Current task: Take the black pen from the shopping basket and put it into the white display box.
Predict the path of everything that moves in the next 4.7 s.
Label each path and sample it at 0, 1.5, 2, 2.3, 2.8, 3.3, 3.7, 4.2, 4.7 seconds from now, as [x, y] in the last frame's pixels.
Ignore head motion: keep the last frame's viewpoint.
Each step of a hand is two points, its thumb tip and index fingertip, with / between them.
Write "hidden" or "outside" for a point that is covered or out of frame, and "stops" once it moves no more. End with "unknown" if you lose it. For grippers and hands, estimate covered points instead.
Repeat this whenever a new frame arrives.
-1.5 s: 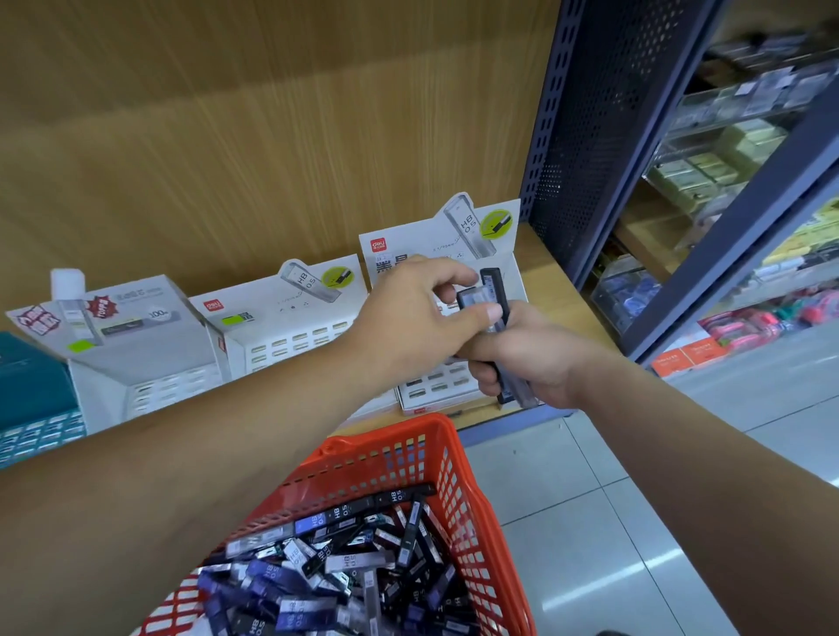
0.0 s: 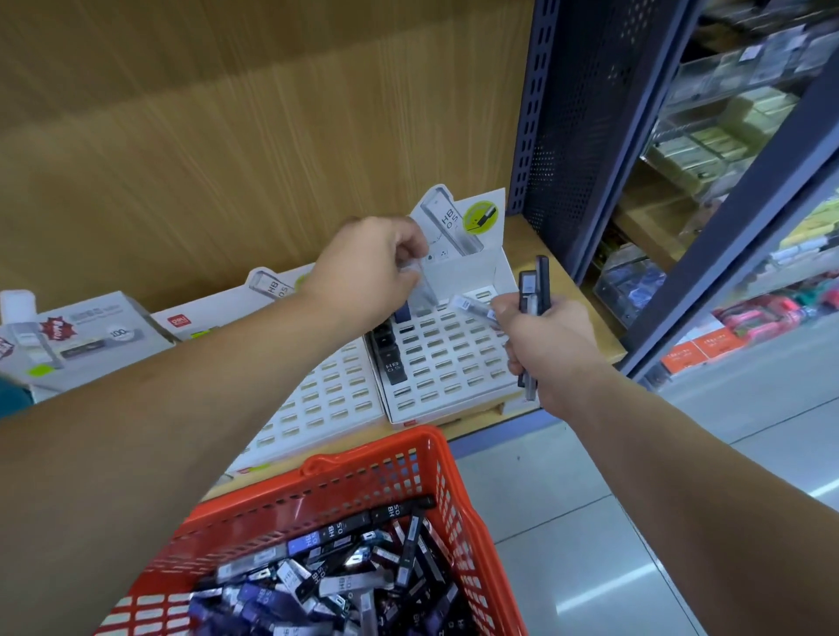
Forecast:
bunch of black and grey lead cases: [534, 321] [535, 311] [530, 310] [530, 313] [530, 313] [513, 312] [529, 290] [522, 300] [511, 291]
clear grey lead refill case: [475, 309] [469, 288] [464, 289] [464, 289] [464, 292] [442, 275] [438, 320] [420, 319] [385, 300]
clear grey lead refill case: hidden [534, 348] [530, 346] [530, 349] [531, 350] [514, 343] [513, 317] [489, 299] [459, 278]
left hand: [410, 271]/[426, 254] [400, 270]/[411, 270] [393, 275]/[422, 262] [405, 281]/[424, 276] [404, 289]/[417, 286] [428, 244]/[437, 272] [490, 311]/[473, 330] [490, 332]/[461, 327] [454, 319]/[424, 305]
right hand: [498, 300]/[498, 311] [491, 290]/[482, 290] [485, 290]/[477, 290] [484, 292]/[478, 292] [484, 296]/[473, 295] [470, 285]/[454, 294] [522, 245]/[505, 272] [505, 223]/[490, 272] [492, 233]/[474, 277]

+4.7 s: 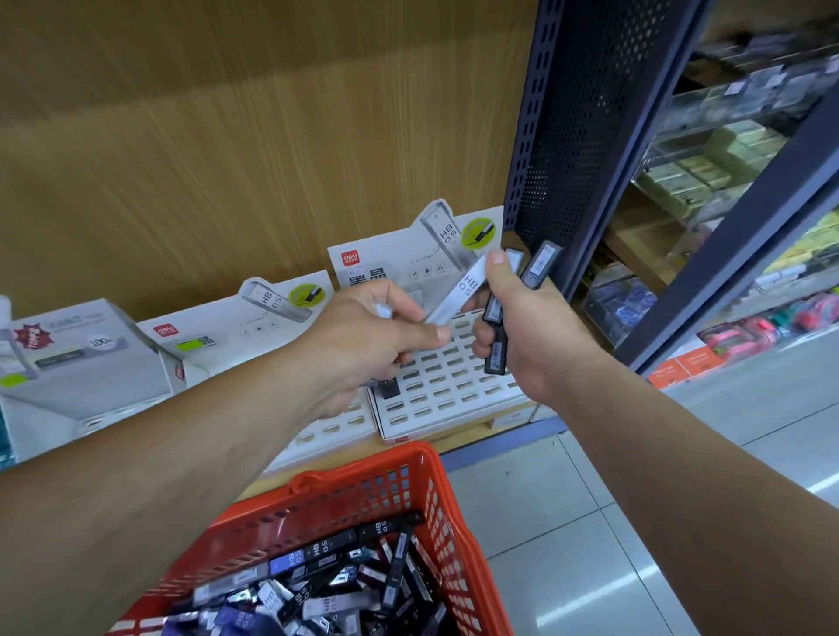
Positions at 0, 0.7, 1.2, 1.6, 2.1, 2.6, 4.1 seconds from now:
bunch of black and grey lead cases: [509, 308] [506, 344] [508, 356] [508, 355] [496, 346] [334, 340] [395, 356]
clear grey lead refill case: [383, 315] [392, 290] [389, 295] [395, 304] [376, 293] [237, 330] [317, 332]
clear grey lead refill case: [458, 294] [419, 309] [416, 321] [417, 321] [420, 322] hidden hidden
black lead refill case: hidden hidden hidden hidden hidden [337, 372] [394, 365]
left hand: [452, 335]/[422, 320] [416, 301]/[417, 298] [414, 303]/[410, 293] [413, 311]/[414, 296] [393, 295]/[399, 303] [221, 274]/[267, 291] [304, 327]/[308, 329]
right hand: [491, 250]/[471, 293] [480, 296]/[461, 339] [478, 313]/[465, 352] [475, 315]/[466, 353] [470, 300]/[448, 327] [275, 318]/[267, 332] [366, 271]/[347, 348]

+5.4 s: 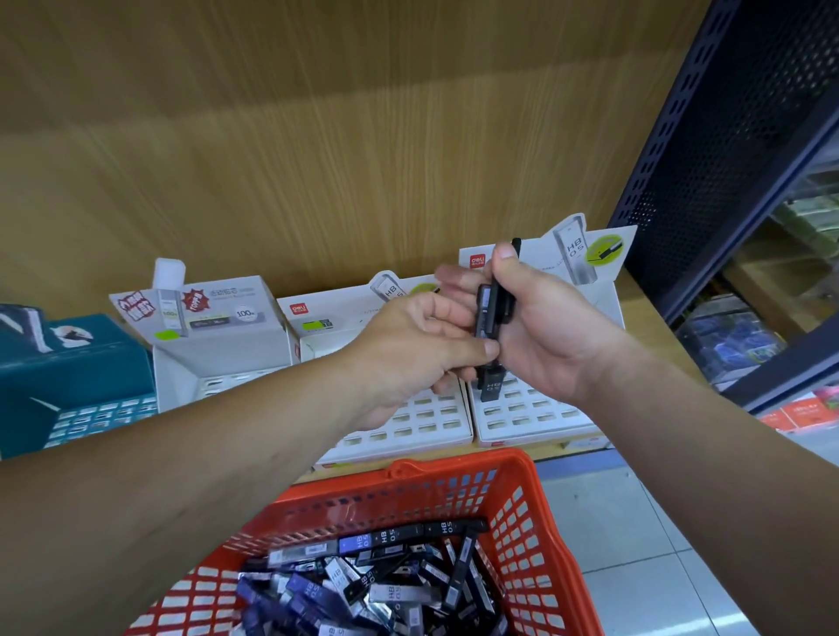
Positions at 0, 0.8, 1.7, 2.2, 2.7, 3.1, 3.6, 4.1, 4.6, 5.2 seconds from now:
bunch of black and grey lead cases: [497, 304] [488, 304] [522, 338] [514, 334] [481, 306] hidden hidden hidden hidden hidden
black lead refill case: [485, 319] [445, 326] [433, 339] stops
black lead refill case: hidden hidden hidden hidden [467, 311] [411, 327] [423, 316] [430, 332] [435, 339] [433, 351]
black lead refill case: hidden hidden hidden [517, 337] [488, 301] [484, 284] [482, 301] [460, 336] [448, 347] [440, 354]
left hand: [494, 353]/[472, 332] [467, 343]/[424, 340] [423, 337]/[427, 335] [423, 332]/[433, 337] [442, 335]/[447, 338] [418, 335]/[408, 329] [426, 324]/[424, 311] [425, 338]/[430, 332] [422, 338]/[437, 341] [393, 387]/[399, 376]
right hand: [494, 248]/[453, 276] [453, 297]/[459, 315] [491, 284]/[473, 322] [487, 289]/[466, 315] [468, 281]/[449, 273] [474, 292]/[447, 282] [477, 312]/[478, 301] [467, 337]/[469, 318] [447, 345]/[448, 330] [434, 343]/[434, 330]

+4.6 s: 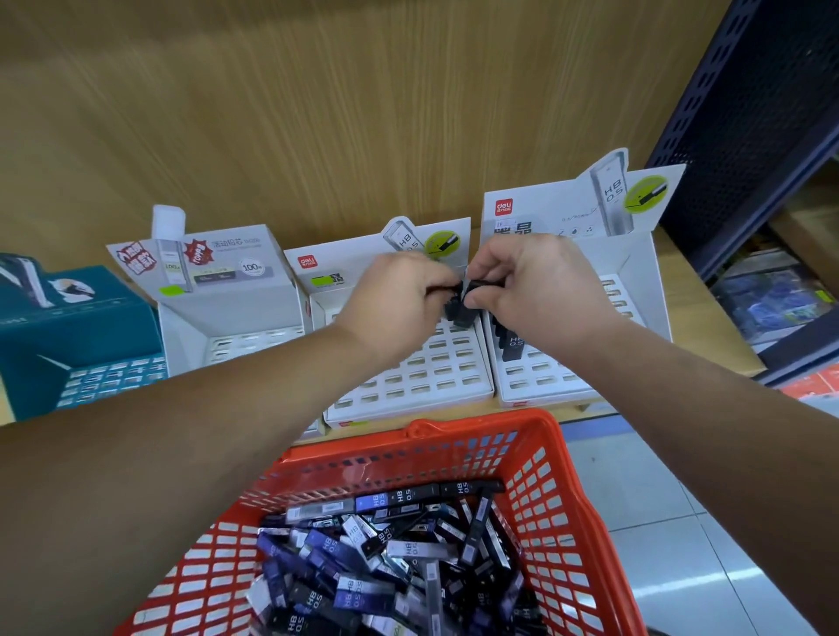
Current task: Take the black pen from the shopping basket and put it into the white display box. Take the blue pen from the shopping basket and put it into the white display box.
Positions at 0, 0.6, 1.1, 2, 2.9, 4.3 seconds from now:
black lead refill case: [469, 303] [459, 311] hidden hidden hidden [455, 314]
left hand: [441, 293]/[456, 297] [409, 346]/[415, 335] [366, 387]/[378, 364] outside/[381, 549] [368, 612]/[360, 569] [309, 570]/[304, 560]
right hand: [468, 300]/[470, 284] [453, 299]/[454, 285] [403, 379]/[423, 371] outside/[450, 532] outside/[472, 533] [382, 476]/[390, 481]

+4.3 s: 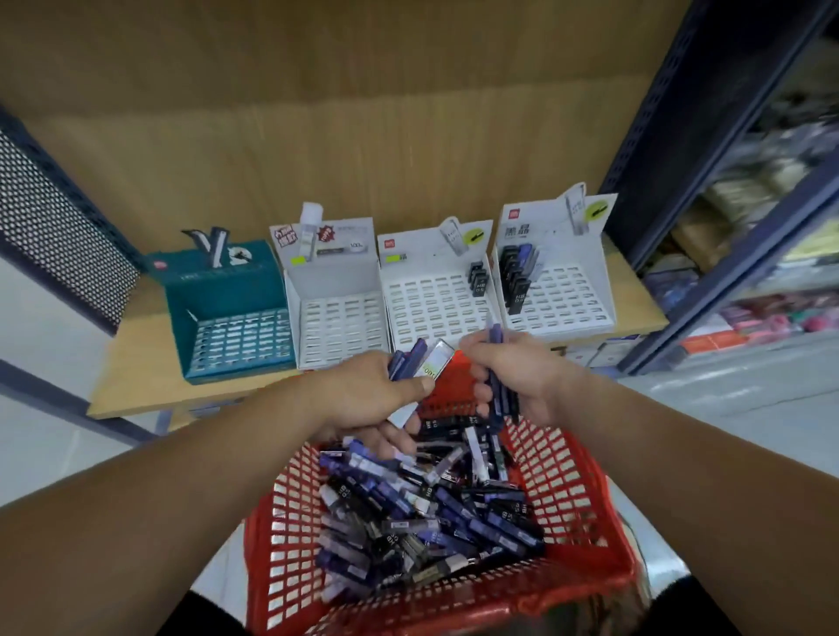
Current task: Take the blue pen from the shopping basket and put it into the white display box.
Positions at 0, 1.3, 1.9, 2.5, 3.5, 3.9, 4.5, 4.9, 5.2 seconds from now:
white-capped lead refill case: [422, 382] [317, 278] [296, 286] [300, 284] hidden hidden [304, 277] stops
bunch of blue and clear lead cases: [501, 380] [391, 304] [384, 269] [405, 298] [393, 295] [382, 296] [380, 285] [429, 280] [517, 288]
blue lead refill case: [396, 366] [226, 231] [282, 257] [301, 261] [307, 260] [286, 264] [302, 333] [343, 302] [404, 285]
blue lead refill case: [412, 361] [242, 222] [288, 263] [306, 269] [313, 264] [299, 261] [313, 311] [361, 283] [424, 262]
clear grey lead refill case: hidden hidden hidden hidden hidden hidden [329, 303] [380, 279] [454, 281]
left hand: [435, 384]/[421, 393] [276, 258]/[274, 250] [285, 272]/[295, 266] [275, 278]/[299, 275] [304, 275]/[309, 272] [319, 255]/[322, 274] [327, 282]/[353, 308] [386, 265]/[402, 289] [451, 253]/[458, 282]
right hand: [461, 350]/[464, 354] [345, 277]/[351, 290] [361, 266]/[367, 256] [371, 278]/[373, 276] [351, 268]/[347, 285] [338, 253]/[348, 281] [360, 260]/[359, 252] [377, 250]/[388, 271] [463, 270]/[479, 282]

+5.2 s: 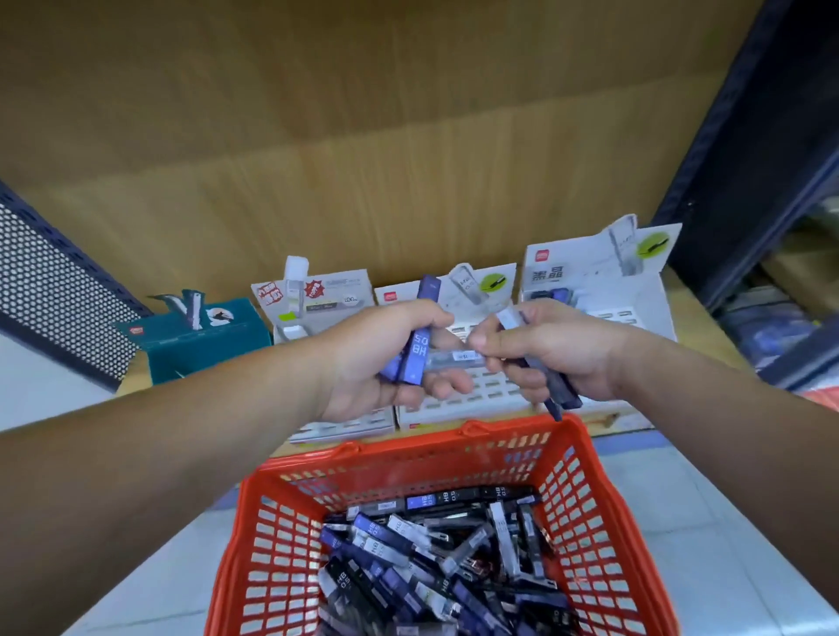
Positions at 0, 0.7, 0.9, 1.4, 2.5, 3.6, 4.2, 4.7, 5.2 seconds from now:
bunch of blue and clear lead cases: [541, 367] [583, 386] [570, 382] [559, 355] [568, 364] [650, 367] [669, 366] [657, 384] [678, 407]
blue lead refill case: [393, 362] [466, 301] [458, 298] [467, 325] [436, 291] [570, 289] [579, 273] [617, 296] [577, 236]
blue lead refill case: [419, 332] [486, 297] [475, 295] [487, 349] [498, 322] [572, 317] [578, 315] [576, 312] [574, 310]
clear grey lead refill case: [458, 357] [516, 339] [511, 338] [533, 305] [539, 306] [644, 314] [655, 308] [638, 337] [590, 290]
left hand: [452, 321]/[465, 355] [507, 325]/[494, 336] [495, 316]/[488, 320] [488, 337]/[500, 343] [473, 318]/[471, 309] [568, 298]/[560, 302] [590, 281]/[563, 299] [643, 334]/[637, 335] [595, 259]/[585, 260]
right hand: [469, 342]/[489, 358] [513, 352]/[517, 367] [497, 354]/[518, 365] [511, 320]/[517, 333] [522, 328]/[521, 342] [614, 322]/[607, 340] [628, 340]/[601, 327] [584, 352]/[611, 362] [616, 354]/[635, 381]

